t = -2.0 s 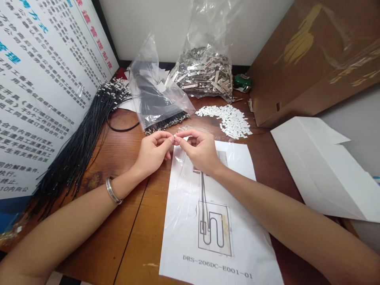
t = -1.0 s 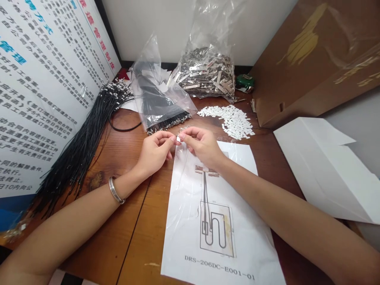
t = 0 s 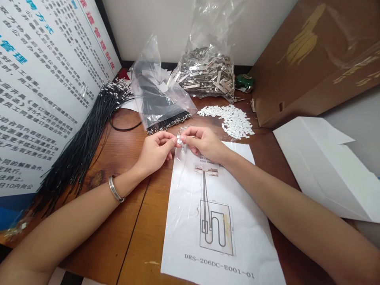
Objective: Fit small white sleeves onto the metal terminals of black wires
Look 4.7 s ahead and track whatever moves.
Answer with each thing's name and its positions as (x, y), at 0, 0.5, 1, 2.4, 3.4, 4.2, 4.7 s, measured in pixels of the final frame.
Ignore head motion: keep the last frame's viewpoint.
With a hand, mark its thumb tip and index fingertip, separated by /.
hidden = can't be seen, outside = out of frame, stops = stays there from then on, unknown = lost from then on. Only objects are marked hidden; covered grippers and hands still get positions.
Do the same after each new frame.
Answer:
black wire with metal terminal: (138, 215) (138, 216) (138, 216) (137, 217) (138, 216) (138, 216) (153, 182)
right hand: (179, 137)/(183, 142) (178, 138)/(183, 142) (180, 137)/(184, 142) (178, 141)/(183, 145) (180, 136)/(183, 141) (181, 130)/(185, 135) (226, 107)/(223, 114)

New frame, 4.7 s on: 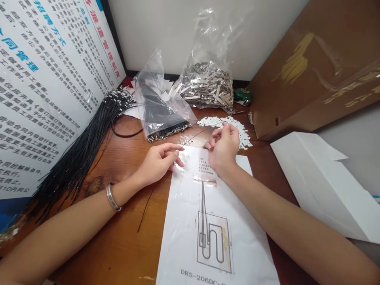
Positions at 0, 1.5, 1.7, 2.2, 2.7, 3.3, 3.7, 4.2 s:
left hand: (180, 152)/(184, 149) (166, 139)/(163, 135) (168, 137)/(164, 133) (167, 137)/(166, 128) (168, 138)/(164, 130) (168, 138)/(165, 128) (168, 129)/(167, 126) (167, 128)/(167, 126)
right hand: (226, 119)/(222, 125) (192, 133)/(195, 129) (192, 133)/(195, 129) (191, 134)/(193, 131) (189, 135)/(192, 133) stops

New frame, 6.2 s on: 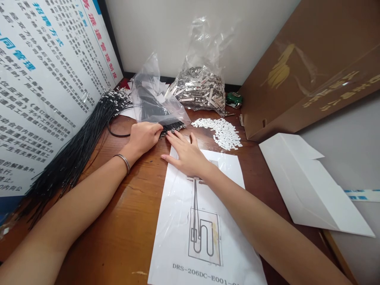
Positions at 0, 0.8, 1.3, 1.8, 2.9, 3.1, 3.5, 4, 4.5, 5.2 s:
small white sleeve: hidden hidden hidden hidden hidden (196, 125) (191, 124) (176, 144) stops
left hand: (160, 130)/(160, 131) (172, 140)/(172, 145) (178, 115)/(193, 91) (140, 82)/(162, 80) (179, 147)/(176, 150) (181, 148)/(179, 151) (177, 146)/(174, 148) (177, 145)/(170, 147) (179, 146)/(171, 147) (180, 147)/(173, 148)
right hand: (162, 153)/(164, 136) (165, 154)/(164, 137) (165, 152)/(163, 135) (181, 133)/(179, 129) (196, 126)/(197, 127) (199, 126)/(197, 129) (193, 126)/(190, 130) (177, 145)/(176, 148) (177, 145)/(183, 150) (177, 145)/(186, 142)

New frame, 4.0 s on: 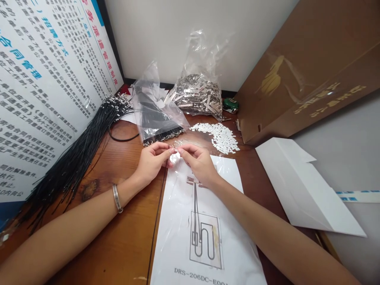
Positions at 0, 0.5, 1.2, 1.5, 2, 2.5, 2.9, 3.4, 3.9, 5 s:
black wire with metal terminal: (156, 219) (154, 219) (154, 215) (153, 215) (151, 216) (150, 218) (149, 220) (149, 220) (147, 223) (145, 223)
left hand: (178, 149)/(171, 151) (179, 151)/(171, 152) (180, 151)/(174, 152) (178, 152)/(177, 153) (179, 151)/(177, 155) (179, 153)/(177, 154) (178, 151)/(178, 154) (180, 153)/(180, 155) (181, 156)/(180, 158) (180, 156)/(177, 160)
right hand: (178, 149)/(176, 152) (178, 149)/(183, 154) (178, 150)/(186, 147) (182, 147)/(188, 143) (181, 148)/(187, 144) (180, 148)/(184, 144) (181, 148)/(184, 143) (180, 149)/(185, 144) (181, 150)/(183, 143) (180, 152)/(181, 146)

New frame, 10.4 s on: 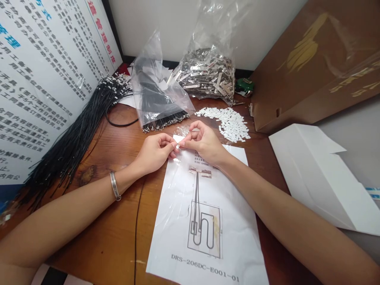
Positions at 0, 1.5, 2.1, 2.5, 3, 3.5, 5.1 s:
black wire with metal terminal: (137, 215) (139, 212) (139, 214) (140, 214) (141, 215) (140, 215) (118, 157)
left hand: (178, 144)/(176, 147) (180, 138)/(177, 143) (182, 141)/(178, 144) (184, 141)/(180, 144) (182, 143)/(179, 145) (182, 144)/(179, 147) (157, 114)/(160, 115)
right hand: (178, 142)/(191, 130) (182, 138)/(186, 126) (180, 139)/(186, 126) (179, 139)/(185, 127) (180, 138)/(186, 127) (181, 139)/(186, 128) (208, 114)/(214, 118)

